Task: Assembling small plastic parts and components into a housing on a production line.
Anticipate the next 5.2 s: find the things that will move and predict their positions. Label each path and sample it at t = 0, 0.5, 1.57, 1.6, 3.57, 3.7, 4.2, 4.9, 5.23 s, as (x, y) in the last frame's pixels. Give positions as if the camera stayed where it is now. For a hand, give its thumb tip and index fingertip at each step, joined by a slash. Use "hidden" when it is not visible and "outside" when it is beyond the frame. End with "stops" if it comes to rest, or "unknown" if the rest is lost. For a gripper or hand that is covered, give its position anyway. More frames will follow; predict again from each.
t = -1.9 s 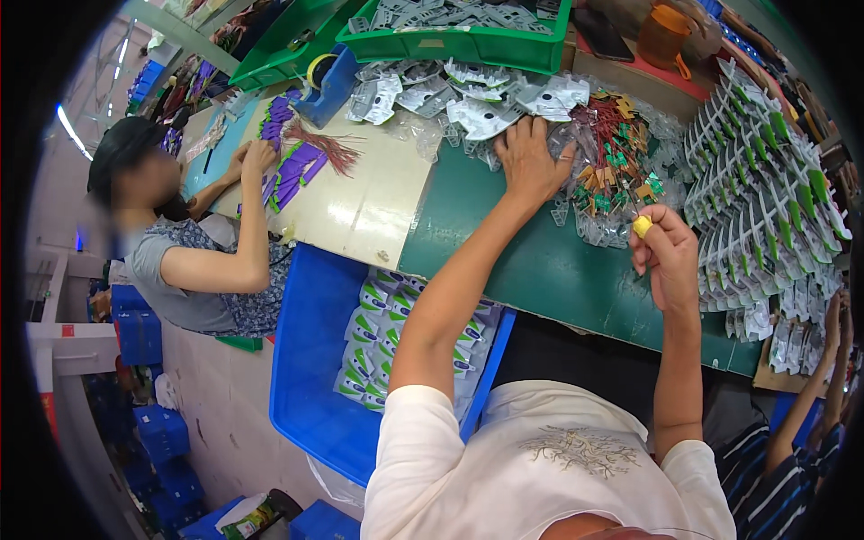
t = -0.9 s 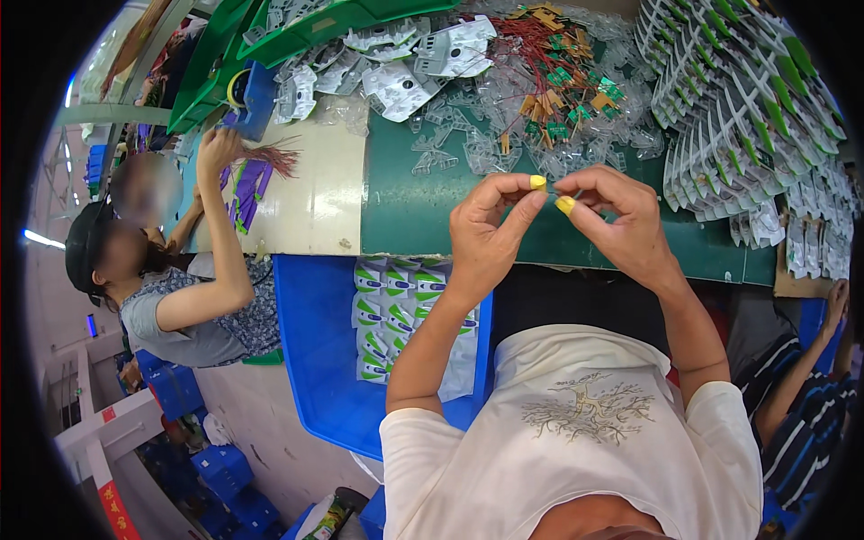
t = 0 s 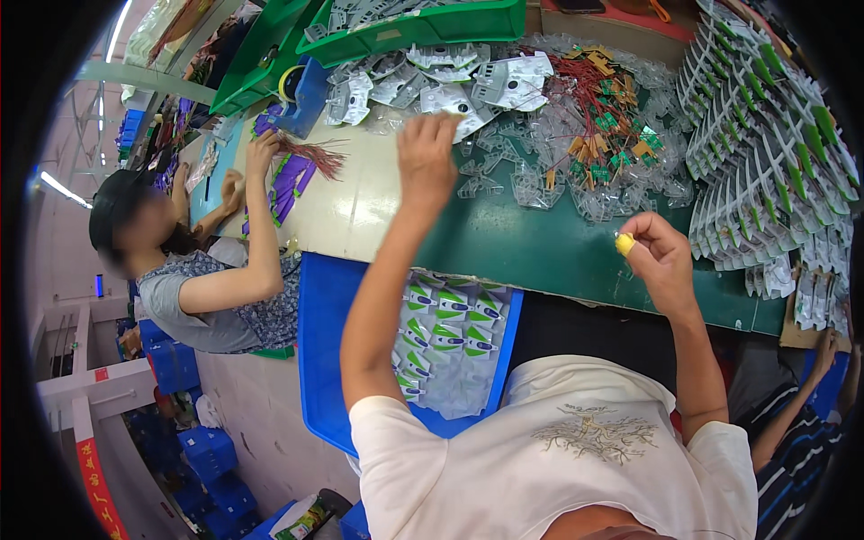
white and grey plastic housing: (455, 108) (488, 192) (549, 272) (550, 274) (566, 289) (568, 286) (563, 288) (768, 313) (771, 255)
small circuit board with thin wires: (620, 236) (621, 260) hidden hidden (582, 272) (584, 274) (573, 292) hidden hidden
left hand: (454, 146)/(463, 119) (475, 221)/(477, 210) (533, 188)/(521, 171) (533, 188)/(521, 170) (552, 279)/(574, 237) (551, 277)/(573, 235) (548, 274)/(559, 232) (578, 270)/(590, 242) (571, 282)/(581, 259)
right hand: (617, 244)/(616, 239) (625, 270)/(625, 267) (579, 271)/(570, 264) (581, 272)/(571, 265) (589, 287)/(590, 269) (599, 288)/(592, 274) (597, 308)/(590, 294) (782, 335)/(787, 329) (793, 278)/(797, 269)

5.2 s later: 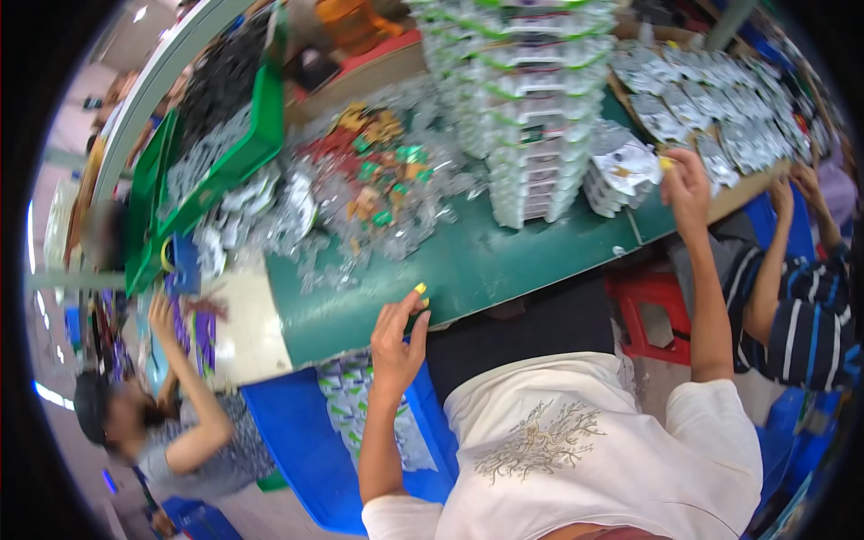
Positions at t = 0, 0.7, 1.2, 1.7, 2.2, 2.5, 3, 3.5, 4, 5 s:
white and grey plastic housing: (626, 163) (627, 183) stops
green circuit board with red wires: hidden hidden hidden (374, 220) (418, 275) (415, 269) (402, 291) (475, 284) (485, 280) (483, 274)
left hand: (423, 315)/(417, 293) (366, 290)/(357, 283) (372, 289)/(365, 284) (365, 290)/(355, 278) (396, 281)/(388, 268) (413, 279)/(400, 267) (394, 298)/(404, 275) (222, 221)/(211, 222) (238, 224)/(233, 233) (265, 234)/(266, 239)
right hand: (668, 166)/(668, 154) (369, 173)/(374, 164) (361, 159)/(373, 155) (388, 218)/(385, 216) (434, 275)/(422, 268) (427, 275)/(422, 267) (415, 297)/(406, 296) (479, 287)/(479, 285) (490, 285)/(489, 284) (491, 278)/(487, 276)

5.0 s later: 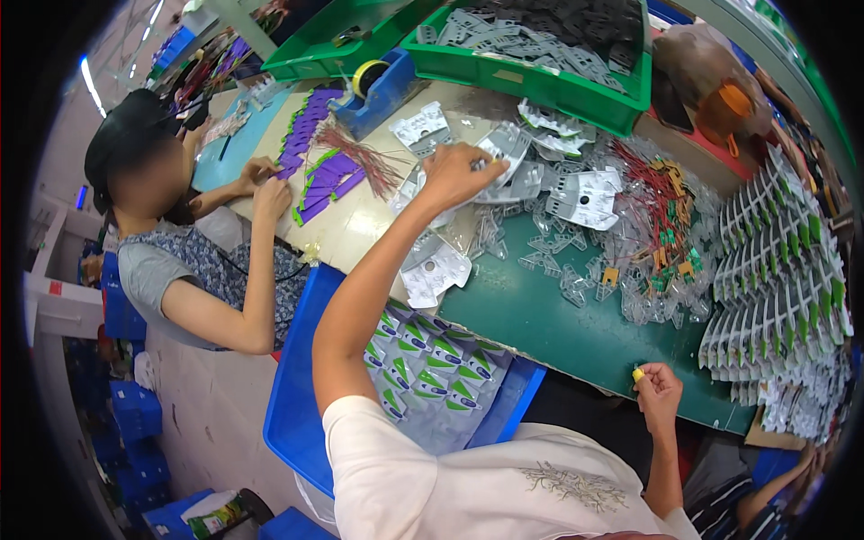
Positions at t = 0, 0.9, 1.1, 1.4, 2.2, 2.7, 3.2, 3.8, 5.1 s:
white and grey plastic housing: (585, 197) (593, 256) (569, 312) (607, 381) (599, 380) (601, 381) (609, 381) (606, 381) (619, 381)
white and grey plastic housing: (413, 189) (432, 195) stops
white and grey plastic housing: (501, 148) (502, 170) stops
green circuit board with red wires: (636, 367) (668, 374) (669, 380) (648, 381) hidden hidden hidden hidden (612, 393)
clear plastic piece: hidden hidden hidden (575, 287) (573, 286) (549, 317) (612, 366) (616, 364) hidden
left hand: (507, 169)/(487, 167) (571, 286)/(578, 275) (559, 356)/(570, 346) (571, 399)/(580, 401) (556, 294)/(578, 283) (548, 313)/(544, 305) (582, 376)/(597, 365) (599, 378)/(610, 368) (608, 371)/(641, 346)
right hand: (639, 376)/(638, 372) (668, 380)/(665, 379) (671, 385)/(668, 383) (653, 388)/(654, 382) (619, 389)/(614, 373) (624, 390)/(617, 374) (628, 385)/(621, 372) (627, 374)/(633, 369) (648, 403)/(653, 390)

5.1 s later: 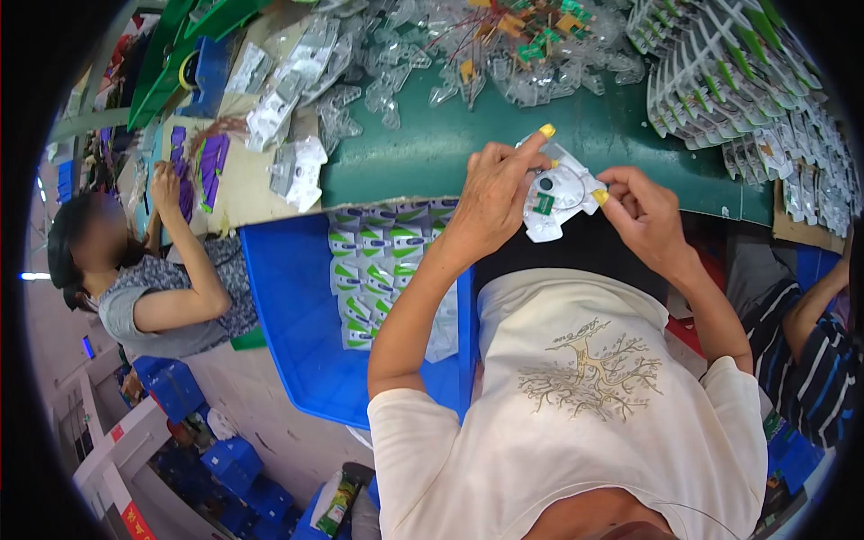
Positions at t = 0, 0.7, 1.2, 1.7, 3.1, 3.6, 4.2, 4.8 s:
white and grey plastic housing: (556, 189) (765, 141) (750, 153) stops
green circuit board with red wires: (544, 204) (758, 151) hidden hidden hidden hidden hidden hidden
orange circuit board with red wires: hidden hidden hidden (482, 41) (538, 97) (503, 108) (505, 163) (476, 167)
left hand: (526, 182)/(544, 134) (535, 173)/(540, 149) (517, 170)/(515, 156) (527, 179)/(523, 169) (442, 101)/(440, 80) (491, 122)/(484, 103) (505, 170)/(498, 150) (453, 172)/(451, 133)
right hand: (603, 202)/(600, 183) (792, 178)/(793, 167) (768, 193)/(772, 181) (496, 31)/(491, 19) (568, 105)/(567, 96) (519, 118)/(508, 109) (522, 166)/(514, 159) (492, 165)/(484, 161)

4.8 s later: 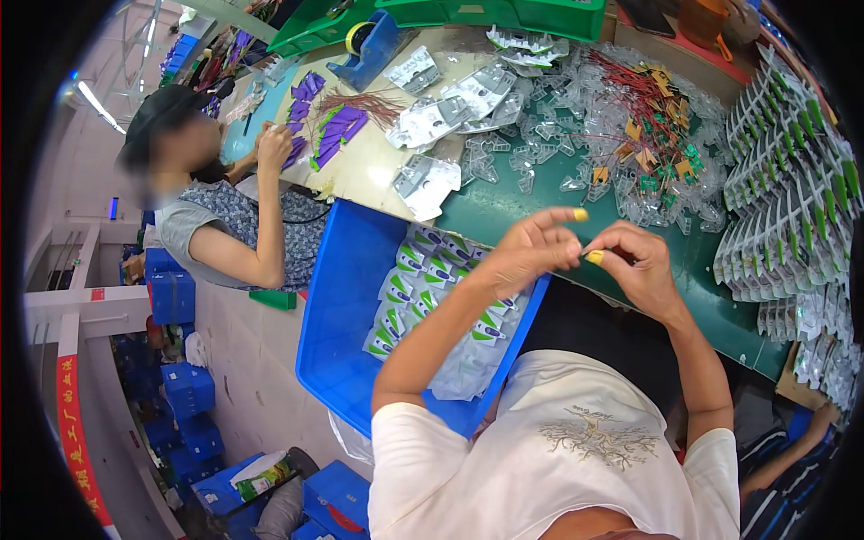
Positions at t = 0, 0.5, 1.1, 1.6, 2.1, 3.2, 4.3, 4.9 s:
white and grey plastic housing: (425, 121) (425, 122) (573, 272) (574, 278) (579, 279) (584, 283) (596, 285) (798, 340)
orange circuit board with red wires: (586, 252) (619, 261) hidden hidden hidden hidden (588, 299) (782, 356)
clear plastic piece: (524, 169) (524, 169) (524, 169) (528, 183) (534, 219) (582, 259) hidden hidden
left hand: (569, 249)/(576, 215) (433, 155)/(436, 142) (575, 312)/(574, 284) (510, 182)/(539, 171) (507, 248)/(530, 230) (570, 276)/(578, 249) (574, 273)/(595, 233) (726, 426)/(769, 394)
right hand: (598, 257)/(595, 251) (626, 268)/(627, 267) (590, 275)/(594, 269) (600, 285)/(591, 270) (604, 284)/(594, 269) (605, 292)/(607, 273) (636, 302)/(637, 287) (801, 381)/(810, 375)

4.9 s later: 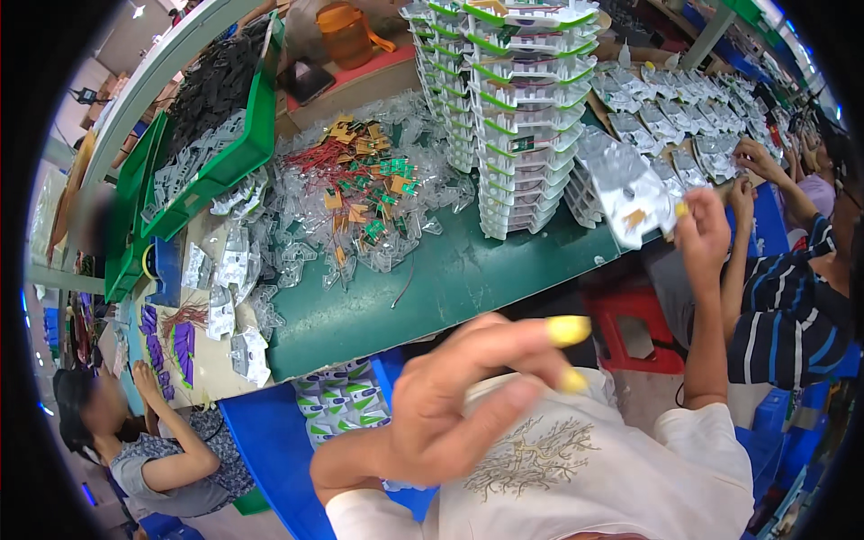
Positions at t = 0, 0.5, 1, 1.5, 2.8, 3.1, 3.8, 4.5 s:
white and grey plastic housing: (629, 193) (613, 146) (607, 170) stops
thin red and black wire: (404, 286) (404, 286) (404, 286) (404, 286) (410, 317) (404, 318) (413, 321) (446, 270)
left hand: (527, 386)/(550, 317) (681, 469)/(709, 353) (543, 331)/(553, 297) (478, 337)/(488, 323) (398, 327)/(391, 315) (402, 325)/(391, 315) (405, 323)/(403, 309) (267, 203)/(255, 187)
right hand: (676, 212)/(679, 198) (659, 155)/(650, 144) (618, 208)/(611, 212) (624, 217)/(619, 203) (433, 303)/(423, 301) (422, 319)/(413, 313) (421, 323)/(415, 320) (454, 275)/(451, 272)

